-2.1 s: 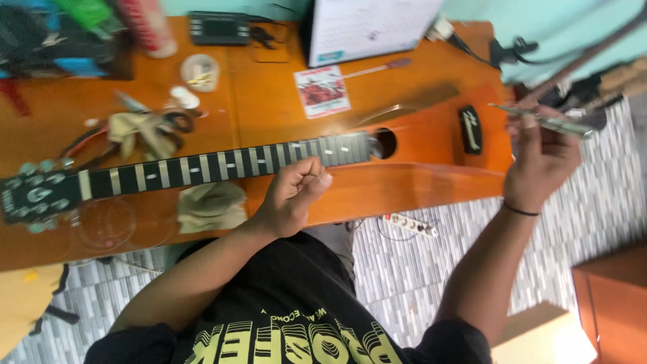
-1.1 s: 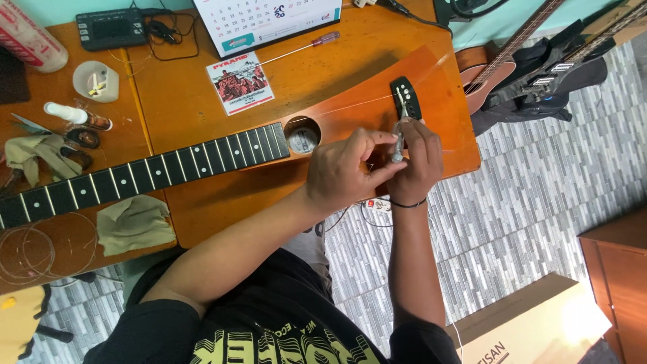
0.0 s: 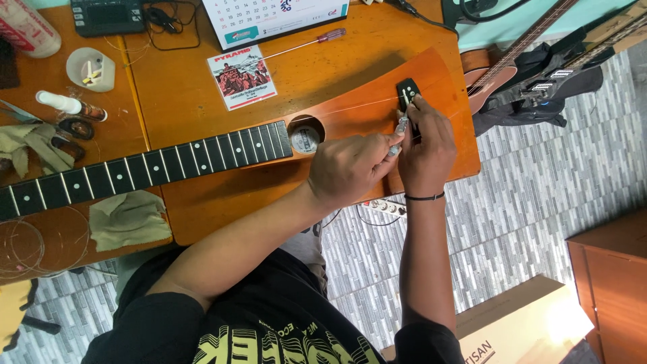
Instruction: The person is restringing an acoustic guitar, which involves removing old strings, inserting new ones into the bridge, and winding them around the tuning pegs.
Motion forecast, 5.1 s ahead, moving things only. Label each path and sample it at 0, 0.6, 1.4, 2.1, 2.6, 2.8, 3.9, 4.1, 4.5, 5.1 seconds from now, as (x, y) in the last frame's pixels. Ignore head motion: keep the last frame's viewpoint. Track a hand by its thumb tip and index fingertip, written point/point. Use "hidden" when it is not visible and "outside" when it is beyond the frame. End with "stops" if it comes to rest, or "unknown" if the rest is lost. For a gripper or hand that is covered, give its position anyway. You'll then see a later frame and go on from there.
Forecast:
clear-handled tester screwdriver: (400, 129) (392, 133) (356, 141) (341, 150) (341, 151) (296, 166) (53, 249) (33, 235) outside (33, 189)
thin guitar string: (349, 107) (349, 107) (349, 107) (349, 107) (343, 108) (331, 112) (57, 228) outside outside (2, 190)
small white bridge pin: (409, 94) (409, 94) (414, 94) (411, 95) hidden hidden hidden (93, 94) hidden hidden
left hand: (393, 143)/(372, 163) (374, 149)/(358, 169) (351, 148)/(326, 148) (330, 158)/(300, 152) (329, 158)/(295, 149) (270, 166)/(222, 162) (3, 251)/outside outside outside outside
right hand: (404, 114)/(409, 111) (400, 114)/(406, 111) (420, 95)/(420, 92) (421, 92)/(420, 88) (468, 77)/(458, 76) (412, 84)/(413, 86) (88, 186)/(71, 170) (80, 100)/(61, 85) (65, 71)/(61, 57) (58, 193)/(52, 171)

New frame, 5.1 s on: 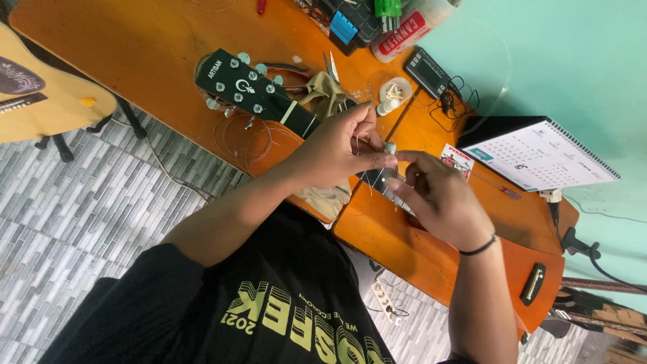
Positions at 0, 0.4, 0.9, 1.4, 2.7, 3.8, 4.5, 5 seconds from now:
clear-handled tester screwdriver: (391, 170) (437, 160) (417, 156) (416, 164) stops
thin guitar string: (358, 145) (328, 122) (328, 118) (413, 181) hidden (496, 120) (494, 147) (485, 159)
left hand: (392, 162)/(360, 136) (368, 135)/(333, 119) (368, 127)/(333, 115) (397, 195)/(370, 192) outside (437, 99)/(450, 105) (483, 115)/(473, 111) (482, 138)/(448, 141)
right hand: (395, 182)/(398, 165) (429, 170)/(433, 169) (418, 165)/(430, 157) (482, 148)/(451, 139) outside (581, 128)/(581, 139) (505, 166)/(499, 159) (505, 168)/(503, 170)

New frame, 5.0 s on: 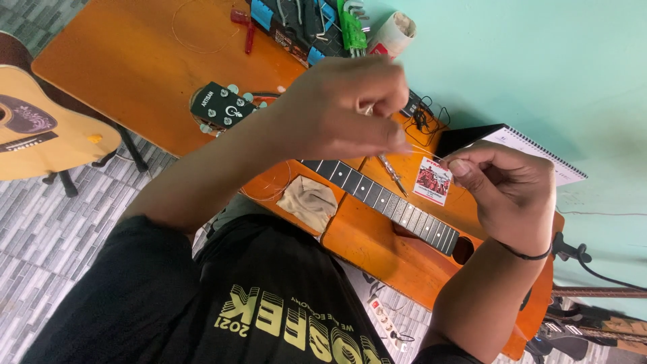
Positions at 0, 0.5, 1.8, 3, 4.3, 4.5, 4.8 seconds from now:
thin guitar string: (423, 149) (438, 130) (476, 130) (458, 116) (448, 148) (453, 132) (457, 113)
left hand: (414, 130)/(382, 131) (402, 116)/(386, 104) (397, 185)/(421, 165) (390, 131)/(403, 129) (380, 198)/(390, 221) (388, 188)/(419, 173) (389, 124)/(389, 110)
right hand: (453, 162)/(452, 164) (467, 164)/(469, 162) (511, 138)/(508, 142) (517, 147)/(517, 152) (496, 152)/(493, 157) (500, 152)/(500, 155) (506, 152)/(507, 156)

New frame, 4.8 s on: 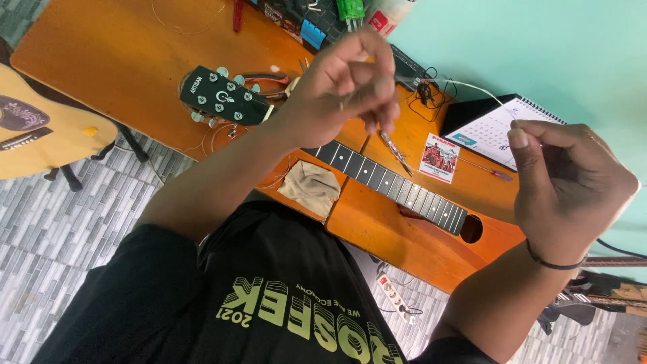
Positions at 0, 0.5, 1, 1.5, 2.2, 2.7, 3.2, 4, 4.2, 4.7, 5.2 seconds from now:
thin guitar string: (465, 85) (467, 109) (471, 130) (493, 131) (484, 111) (463, 108) (481, 114) (473, 108) (472, 114) (502, 107) (498, 112)
left hand: (388, 102)/(388, 86) (416, 110)/(433, 92) (459, 118)/(450, 130) (462, 121)/(455, 130) (461, 109)/(455, 127) (443, 86)/(437, 104) (454, 97)/(430, 112) (448, 84)/(441, 103) (451, 89)/(435, 105) (446, 93)/(447, 107) (445, 98)/(448, 119)
right hand: (520, 126)/(521, 130) (512, 125)/(513, 129) (502, 158)/(507, 166) (501, 177)/(498, 184) (503, 150)/(499, 156) (495, 158)/(502, 132) (467, 186)/(465, 180) (493, 154)/(495, 154) (465, 173)/(470, 182) (482, 178)/(487, 173) (501, 156)/(513, 167)

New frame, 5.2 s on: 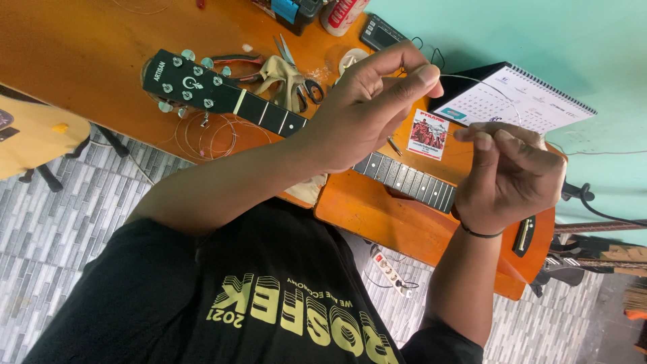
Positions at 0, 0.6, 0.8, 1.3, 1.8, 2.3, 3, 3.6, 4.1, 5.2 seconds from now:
thin guitar string: (487, 87) (466, 82) (474, 78) (465, 78) (466, 71) (476, 76) (495, 91) (479, 81) (481, 72) (527, 59)
left hand: (427, 75)/(433, 98) (414, 45)/(419, 68) (411, 40)/(415, 64) (409, 37)/(413, 60) (402, 37)/(411, 54) (407, 38)/(410, 56) (408, 69)/(410, 83) (396, 85)/(404, 103) (399, 61)/(407, 85) (422, 162)/(434, 130)
right hand: (491, 135)/(504, 145) (462, 159)/(474, 148) (459, 170)/(498, 131) (430, 172)/(483, 125) (449, 138)/(466, 137) (470, 173)/(462, 170) (476, 208)/(472, 191) (464, 133)/(494, 140) (480, 129)/(455, 123) (557, 137)/(522, 154)

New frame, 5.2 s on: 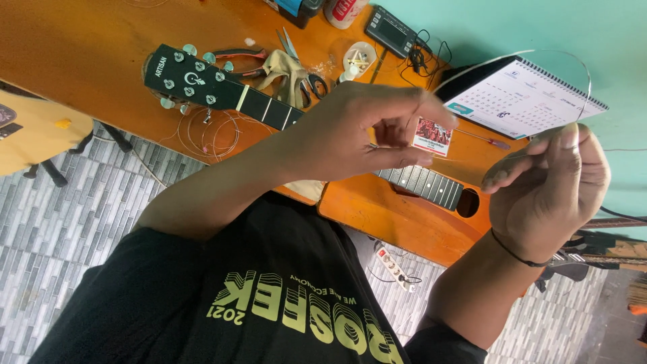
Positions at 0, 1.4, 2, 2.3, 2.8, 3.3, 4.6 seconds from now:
thin guitar string: (541, 52) (521, 38) (449, 67) (379, 205) (411, 198) (398, 206) hidden
beige cleaning cloth: (308, 189) (308, 189) (308, 189) (308, 189) (297, 170) (368, 196) (334, 195)
left hand: (430, 160)/(443, 127) (405, 146)/(418, 110) (385, 171)/(387, 154) (332, 203)/(332, 181) (308, 187)/(319, 175) (369, 210)/(382, 201) (199, 49)/(197, 47)
right hand: (571, 133)/(532, 151) (529, 131)/(503, 148) (466, 117)/(454, 129) (417, 178)/(423, 176) (417, 235)/(417, 224) (413, 252)/(412, 241) (339, 167)/(344, 168)

